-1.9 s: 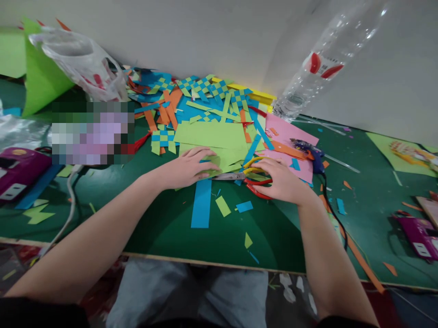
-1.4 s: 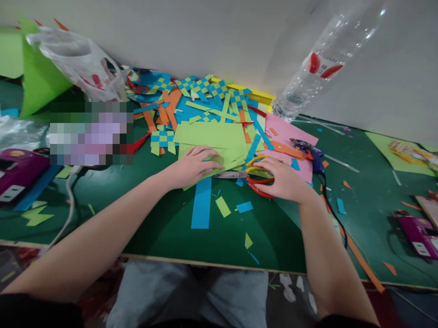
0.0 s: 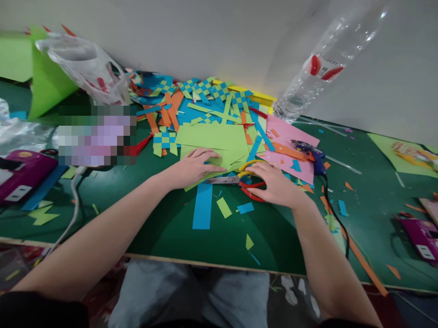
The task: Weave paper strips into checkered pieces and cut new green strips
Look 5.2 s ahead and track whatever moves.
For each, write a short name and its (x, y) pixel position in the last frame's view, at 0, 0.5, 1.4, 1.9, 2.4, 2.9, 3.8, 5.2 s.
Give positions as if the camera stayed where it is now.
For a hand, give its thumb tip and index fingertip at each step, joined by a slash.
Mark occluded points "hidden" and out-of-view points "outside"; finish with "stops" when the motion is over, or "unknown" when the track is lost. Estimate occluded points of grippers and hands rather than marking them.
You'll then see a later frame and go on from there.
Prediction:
scissors with red and yellow handles: (240, 180) (235, 182) (247, 175) (247, 175) (245, 177) (243, 178) (240, 181) (252, 177)
right hand: (246, 189)/(242, 174) (243, 191)/(240, 177) (255, 185)/(251, 172) (256, 185)/(251, 171) (255, 186)/(251, 171) (250, 186)/(246, 171) (249, 191)/(244, 176) (260, 186)/(256, 174)

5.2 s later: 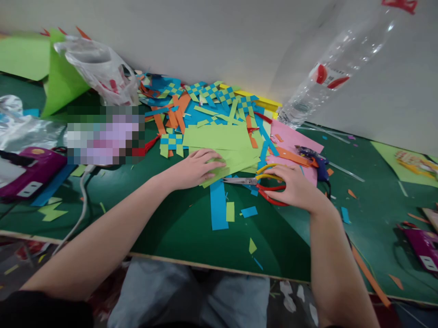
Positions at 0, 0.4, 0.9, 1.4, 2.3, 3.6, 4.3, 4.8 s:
scissors with red and yellow handles: (257, 181) (246, 183) (243, 183) (242, 183) (252, 183) (242, 182) (238, 183) (237, 185)
right hand: (264, 190)/(260, 178) (254, 193)/(252, 178) (250, 193)/(247, 178) (250, 191)/(246, 177) (258, 193)/(256, 180) (250, 192)/(245, 177) (246, 193)/(243, 179) (244, 194)/(240, 181)

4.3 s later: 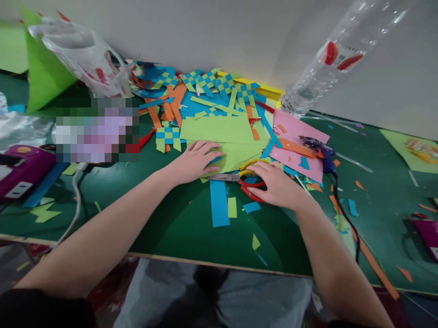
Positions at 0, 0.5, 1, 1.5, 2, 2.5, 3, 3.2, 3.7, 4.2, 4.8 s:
scissors with red and yellow handles: (240, 178) (238, 180) (242, 186) (277, 147) (279, 148) (279, 150) (275, 148) (279, 149) stops
left hand: (218, 168)/(224, 155) (218, 167)/(224, 155) (218, 169)/(224, 155) (219, 167)/(223, 156) (217, 167)/(219, 162) (216, 164)/(219, 161) (211, 151)/(212, 156) (213, 152)/(214, 156) (210, 155)/(213, 154) (209, 153)/(211, 156) (216, 166)/(216, 155)
right hand: (248, 188)/(244, 173) (245, 189)/(242, 175) (252, 192)/(247, 178) (280, 160)/(291, 149) (282, 158)/(295, 151) (282, 159)/(285, 163) (268, 159)/(274, 144) (253, 171)/(256, 151) (256, 165)/(255, 158) (258, 164)/(257, 160) (253, 170)/(249, 162)

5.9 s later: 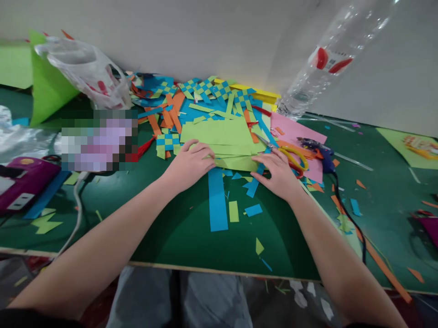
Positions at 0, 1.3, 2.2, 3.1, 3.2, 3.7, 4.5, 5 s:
long green paper strip: (229, 164) (231, 165) (230, 167) (228, 168) (228, 168) (228, 166) (229, 176) (239, 165)
left hand: (215, 165)/(214, 165) (219, 173)/(216, 165) (215, 175)/(208, 174) (217, 176)/(215, 161) (216, 174)/(214, 161) (213, 166)/(207, 167) (221, 174)/(220, 174) (232, 179)/(221, 187)
right hand: (253, 172)/(251, 161) (254, 169)/(248, 171) (253, 172)/(252, 176) (250, 173)/(247, 174) (249, 173)/(245, 174) (250, 170)/(247, 174) (245, 181)/(241, 181) (233, 176)/(237, 175)

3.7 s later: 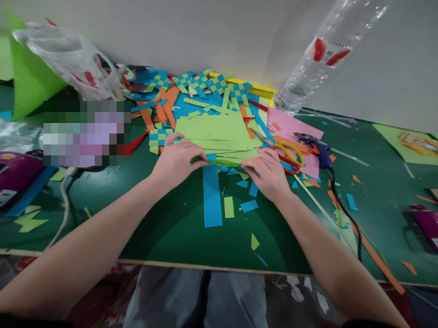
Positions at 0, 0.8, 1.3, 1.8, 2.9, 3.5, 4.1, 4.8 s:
long green paper strip: (223, 161) (224, 171) (233, 160) (246, 151) (257, 144) (267, 145) (273, 145) (256, 144)
left hand: (208, 162)/(202, 163) (215, 170)/(214, 170) (225, 174)/(215, 182) (226, 172)/(224, 185) (222, 171)/(219, 179) (223, 172)/(214, 183) (222, 176)/(217, 180) (223, 173)/(221, 180)
right hand: (245, 165)/(242, 169) (239, 177)/(235, 176) (227, 170)/(231, 170) (256, 140)/(255, 148) (219, 166)/(223, 171) (223, 160)/(233, 177) (221, 162)/(232, 176) (225, 158)/(237, 178)

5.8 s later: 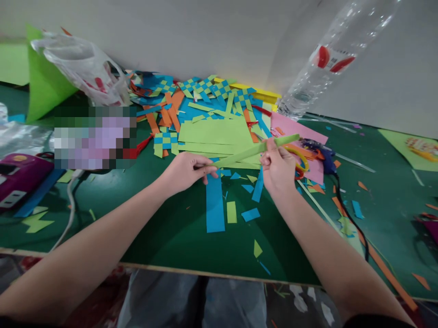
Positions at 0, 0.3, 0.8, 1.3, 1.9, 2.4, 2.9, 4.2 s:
long green paper strip: (253, 151) (249, 152) (238, 149) (201, 142) (183, 133) (172, 144) (180, 131) (194, 144)
left hand: (219, 170)/(218, 176) (216, 166)/(214, 173) (208, 159)/(203, 166) (173, 124)/(166, 136) (218, 154)/(218, 148) (221, 161)/(218, 157) (217, 155)/(215, 162) (168, 125)/(167, 129)
right hand: (268, 138)/(268, 159) (270, 137)/(265, 150) (267, 138)/(263, 144) (235, 159)/(236, 158) (229, 166)/(229, 163) (222, 173)/(222, 169) (221, 173)/(222, 173) (226, 168)/(228, 176)

